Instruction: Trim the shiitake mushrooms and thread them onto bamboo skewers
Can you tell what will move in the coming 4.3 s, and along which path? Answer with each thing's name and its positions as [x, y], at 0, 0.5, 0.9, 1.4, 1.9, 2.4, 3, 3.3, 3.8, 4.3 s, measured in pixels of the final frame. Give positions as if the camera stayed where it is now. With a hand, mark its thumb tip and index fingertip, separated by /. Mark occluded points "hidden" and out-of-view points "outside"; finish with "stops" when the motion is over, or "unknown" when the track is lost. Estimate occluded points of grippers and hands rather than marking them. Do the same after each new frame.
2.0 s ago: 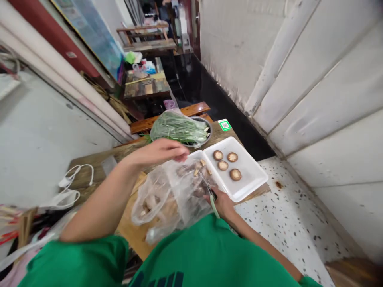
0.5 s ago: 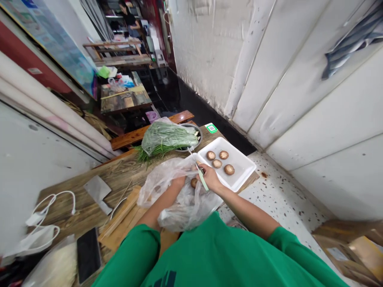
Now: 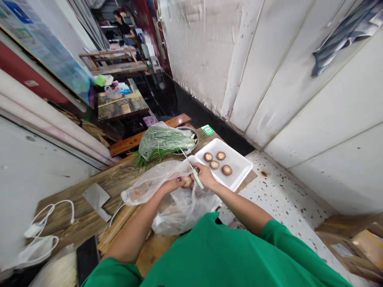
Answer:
scissors with pale green handles: [193, 169] [184, 192] [202, 188] [202, 188] [201, 186] [202, 183] [206, 188] [207, 189] [212, 187] [207, 190]
translucent plastic mushroom bag: [172, 197] [163, 203] stops
shiitake mushroom: [187, 182] [173, 206] [176, 185] [178, 184] [179, 183] [179, 184] [187, 187] [189, 189] [191, 185] [191, 182]
left hand: [186, 180]/[182, 180] [163, 202]/[176, 191] [170, 187]/[175, 180] [172, 177]/[184, 176] [175, 175]/[185, 177] [175, 174]/[183, 177] [183, 177]/[190, 180] [187, 178]/[194, 181] [186, 174]/[194, 177] [183, 175]/[191, 174]
right hand: [193, 176]/[190, 169] [183, 197]/[180, 192] [197, 193]/[197, 185] [209, 194]/[205, 184] [206, 192]/[203, 182] [211, 189]/[204, 178] [209, 193]/[209, 184] [212, 194]/[213, 188] [217, 194]/[215, 186] [211, 196]/[213, 189]

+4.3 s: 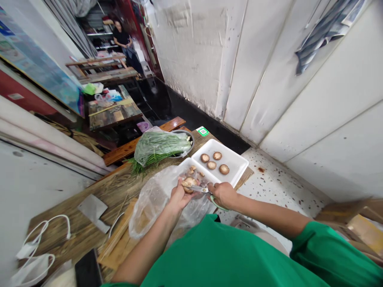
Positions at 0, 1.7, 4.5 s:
scissors with pale green handles: [206, 191] [218, 197] hidden
shiitake mushroom: [189, 184] hidden [224, 162]
right hand: [209, 197]/[211, 189] [221, 206]/[220, 200] [174, 201]/[172, 198]

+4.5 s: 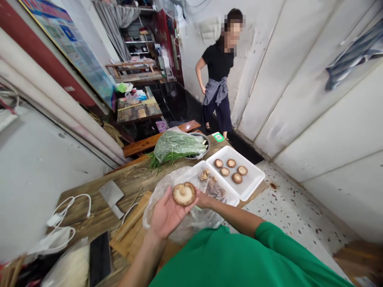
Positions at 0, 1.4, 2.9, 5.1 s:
scissors with pale green handles: hidden [212, 187] [214, 191] [219, 183]
shiitake mushroom: [184, 194] [192, 172] [199, 176] [197, 182]
left hand: [175, 190]/[188, 185] [185, 170]/[188, 164] [192, 174]/[194, 168] [190, 171]/[198, 176]
right hand: [189, 199]/[187, 196] [214, 195]/[215, 184] [215, 199]/[219, 194] [229, 190]/[225, 182]

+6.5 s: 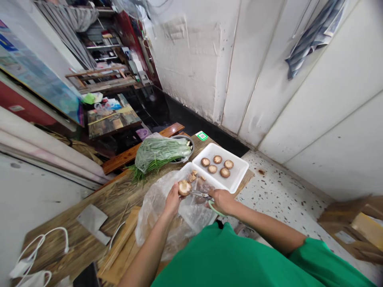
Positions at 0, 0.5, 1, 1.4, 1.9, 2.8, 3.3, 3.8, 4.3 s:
scissors with pale green handles: [206, 196] [202, 197] [200, 200] [204, 199] [225, 202] [250, 188] [246, 177] [210, 185] [200, 196]
shiitake mushroom: [184, 187] [183, 186] [183, 185] [179, 187] [194, 180] [219, 175] stops
shiitake mushroom: [224, 172] [224, 172] [224, 172] [224, 172] [224, 172] [224, 172] [219, 164] [189, 183] [183, 194]
right hand: [207, 206]/[211, 199] [199, 206]/[206, 202] [196, 206]/[202, 206] [202, 205]/[208, 202] [222, 202]/[222, 201] [250, 189]/[248, 188] [248, 181]/[248, 177] [215, 191]/[213, 182] [201, 205]/[205, 195]

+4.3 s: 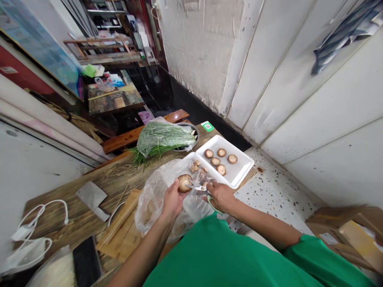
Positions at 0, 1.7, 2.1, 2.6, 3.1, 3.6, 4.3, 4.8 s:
scissors with pale green handles: [203, 188] [209, 194] [211, 190] [207, 186] [206, 192] [211, 196] [220, 202] [220, 198]
shiitake mushroom: [184, 183] [188, 201] [188, 188] [188, 177] [188, 177] [180, 179] [230, 166] [230, 167]
left hand: [178, 180]/[184, 178] [192, 183]/[193, 193] [185, 176]/[188, 184] [180, 175]/[185, 175] [181, 178]/[183, 175] [179, 177]/[178, 174] [236, 158]/[237, 159] [231, 157]/[232, 156]
right hand: [205, 198]/[208, 188] [213, 199]/[212, 189] [215, 196]/[216, 187] [208, 196]/[211, 187] [201, 200]/[210, 191] [204, 196]/[207, 201] [219, 207]/[220, 201] [218, 200]/[220, 199]

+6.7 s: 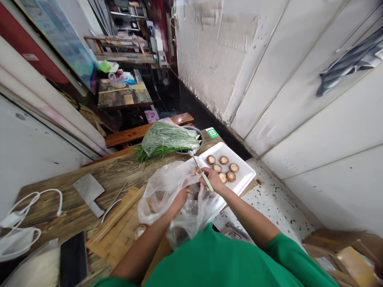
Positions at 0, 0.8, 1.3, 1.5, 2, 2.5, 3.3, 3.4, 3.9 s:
scissors with pale green handles: [202, 174] [213, 197] [209, 197] [207, 195] [207, 191] [207, 193] [213, 191] [215, 194] [227, 184]
translucent plastic mushroom bag: [177, 199] [167, 199] stops
shiitake mushroom: hidden [188, 182] [191, 178] [191, 176] [191, 175] [193, 175] [197, 181] [199, 180] [197, 185]
left hand: [191, 186]/[191, 182] [183, 179]/[188, 176] [187, 179]/[187, 172] [187, 178]/[186, 171] [186, 175]/[186, 169] [188, 177]/[190, 171] [191, 177]/[195, 178] [194, 178]/[197, 177] [191, 171]/[198, 177]
right hand: [202, 180]/[197, 174] [214, 206]/[215, 195] [206, 204]/[210, 197] [205, 202]/[210, 196] [206, 200]/[210, 193] [204, 199]/[211, 195] [213, 201]/[219, 195] [213, 202]/[220, 196] [238, 188]/[232, 180]

